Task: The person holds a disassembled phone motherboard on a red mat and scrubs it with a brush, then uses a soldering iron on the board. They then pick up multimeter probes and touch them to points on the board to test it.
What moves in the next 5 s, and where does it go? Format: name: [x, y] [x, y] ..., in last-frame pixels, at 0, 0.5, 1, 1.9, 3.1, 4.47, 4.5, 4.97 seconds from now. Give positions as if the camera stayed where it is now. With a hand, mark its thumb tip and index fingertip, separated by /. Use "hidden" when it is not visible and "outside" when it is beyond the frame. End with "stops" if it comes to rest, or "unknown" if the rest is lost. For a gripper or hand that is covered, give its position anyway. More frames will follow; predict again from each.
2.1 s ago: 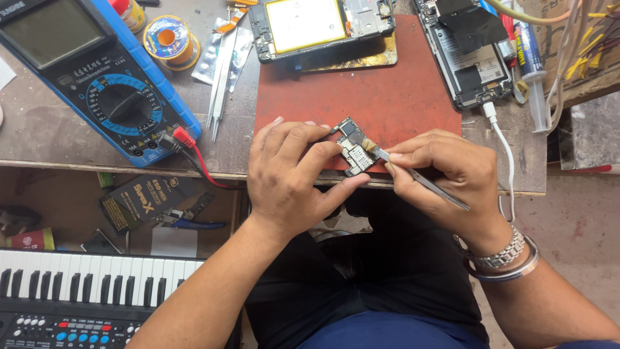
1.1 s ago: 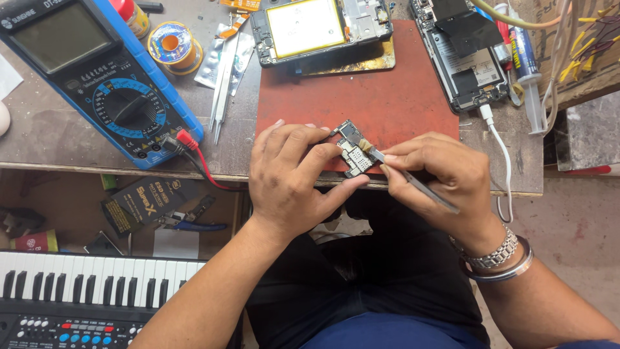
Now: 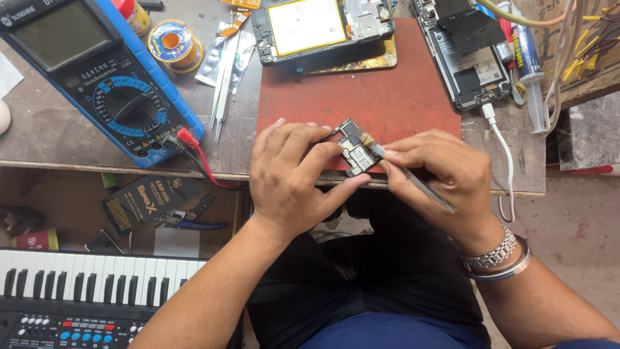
right hand: [387, 160]/[392, 155] [391, 158]/[394, 150] [392, 159]/[395, 154] [387, 164]/[390, 156] [386, 159]/[386, 152] [387, 155]/[386, 144] [387, 156]/[386, 145] [390, 158]/[389, 149]

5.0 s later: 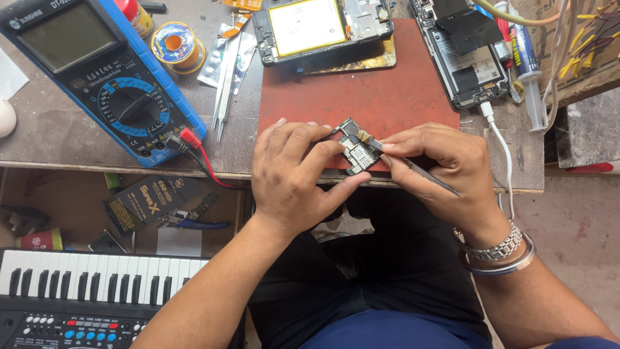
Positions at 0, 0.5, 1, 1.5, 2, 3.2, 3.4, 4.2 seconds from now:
phone motherboard: [355, 147] [355, 147] [355, 147] [340, 133] [341, 132] [336, 134] stops
metal tweezers with taped blade: [407, 163] [408, 165] [425, 157] [423, 157] [408, 179] [417, 157] [414, 158] [398, 176]
left hand: [367, 175]/[337, 149] [367, 175]/[336, 150] [366, 175]/[338, 147] [321, 156]/[333, 127] [348, 162]/[340, 147] [359, 166]/[315, 123] [349, 160]/[316, 118] [335, 158]/[317, 118]
right hand: [390, 157]/[389, 148] [392, 161]/[389, 151] [404, 152]/[403, 141] [406, 154]/[410, 142] [394, 185]/[394, 170] [401, 152]/[408, 141] [395, 153]/[403, 144] [380, 169]/[390, 164]

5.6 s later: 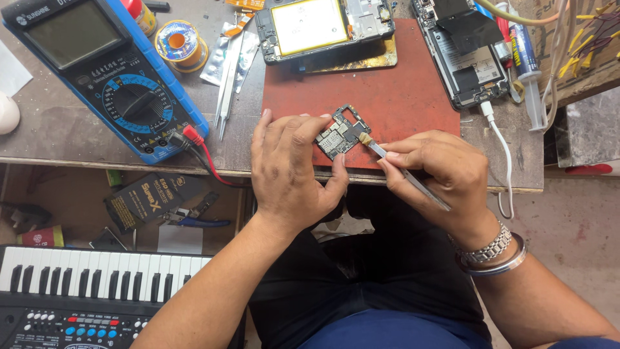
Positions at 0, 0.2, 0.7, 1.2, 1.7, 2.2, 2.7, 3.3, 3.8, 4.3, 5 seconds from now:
left hand: [338, 155]/[324, 116] [339, 155]/[324, 116] [340, 155]/[325, 116] [339, 155]/[326, 116] [339, 155]/[326, 117] [339, 155]/[326, 118] [339, 155]/[325, 119] [346, 157]/[331, 126] [365, 172]/[327, 132] stops
right hand: [382, 164]/[390, 160] [382, 165]/[391, 161] [390, 163]/[399, 161] [387, 168]/[397, 166] [388, 166]/[396, 163] [387, 164]/[396, 161] [394, 164]/[405, 162] [387, 161]/[400, 162] [386, 162]/[399, 162] [381, 162]/[394, 160] [387, 159]/[398, 157]

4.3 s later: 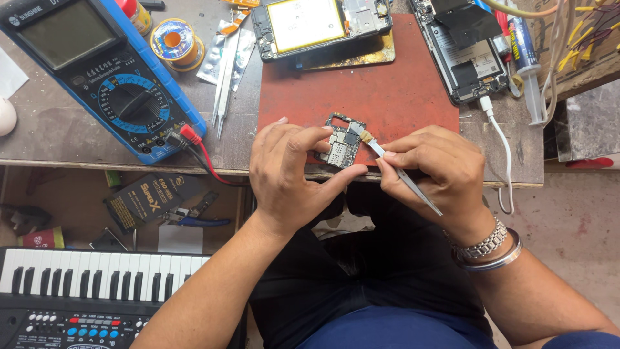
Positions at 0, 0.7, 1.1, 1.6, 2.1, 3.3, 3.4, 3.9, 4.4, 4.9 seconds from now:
phone motherboard: [341, 142] [342, 141] [341, 141] [341, 141] [340, 142] [337, 145] [336, 147] [331, 153] stops
metal tweezers with taped blade: [397, 170] [405, 167] [400, 164] [400, 170] [408, 172] [441, 157] [440, 167] [462, 153] [458, 170] [447, 175]
left hand: [363, 166]/[327, 129] [365, 166]/[330, 130] [363, 166]/[328, 129] [363, 166]/[328, 128] [363, 166]/[328, 127] [336, 163]/[328, 139] [335, 165]/[327, 142] [330, 171]/[321, 148] stops
right hand: [380, 159]/[393, 157] [386, 156]/[397, 154] [383, 156]/[393, 153] [384, 162]/[391, 158] [389, 163]/[399, 161] [429, 156]/[422, 141] [427, 168]/[420, 151] [431, 150]/[437, 141] [431, 163]/[441, 161] [431, 175]/[429, 163]

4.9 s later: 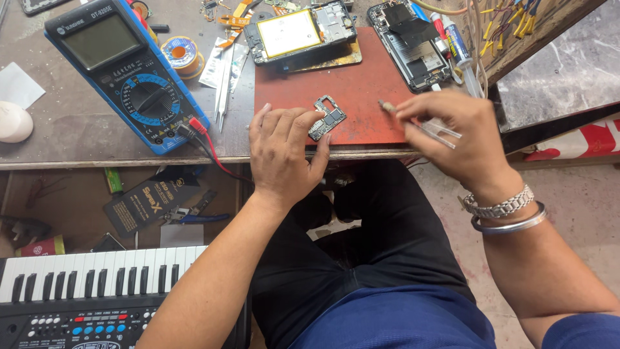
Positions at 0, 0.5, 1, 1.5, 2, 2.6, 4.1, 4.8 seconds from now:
phone motherboard: [326, 117] [326, 117] [323, 116] [329, 111] [332, 104] [330, 96] [326, 111] [326, 111]
metal tweezers with taped blade: [419, 123] [425, 132] [435, 122] [407, 108] [415, 104] [421, 115] [369, 83] [369, 83]
left hand: [325, 137]/[319, 113] [325, 137]/[319, 113] [325, 134]/[310, 103] [323, 129]/[320, 100] [326, 122]/[325, 97] [323, 116]/[322, 94] [315, 128]/[317, 106] [314, 130]/[316, 108]
right hand: [408, 125]/[405, 115] [413, 131]/[409, 122] [408, 124]/[414, 116] [394, 109]/[398, 101] [397, 98]/[404, 92] [399, 113]/[413, 105] [421, 56]/[403, 29] [416, 3]/outside

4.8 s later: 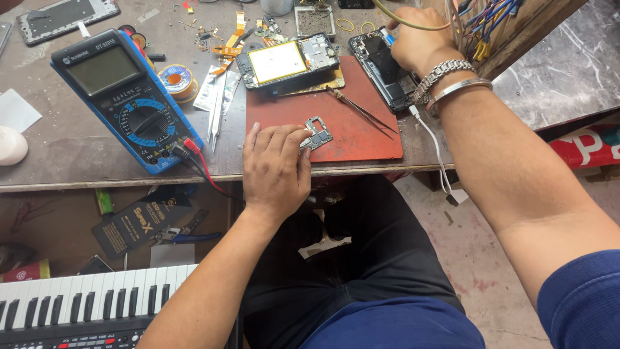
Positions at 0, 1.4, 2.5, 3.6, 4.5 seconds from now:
phone motherboard: [316, 134] [313, 127] [314, 124] stops
blue-handled brush: [389, 39] [373, 124] [351, 151] [357, 144] [361, 137]
left hand: [305, 152]/[307, 132] [310, 142]/[302, 115] [311, 143]/[305, 115] stops
right hand: [397, 34]/[383, 22] [363, 125]/[358, 112] [344, 152]/[348, 144] [344, 145]/[351, 139] [347, 141]/[353, 135]

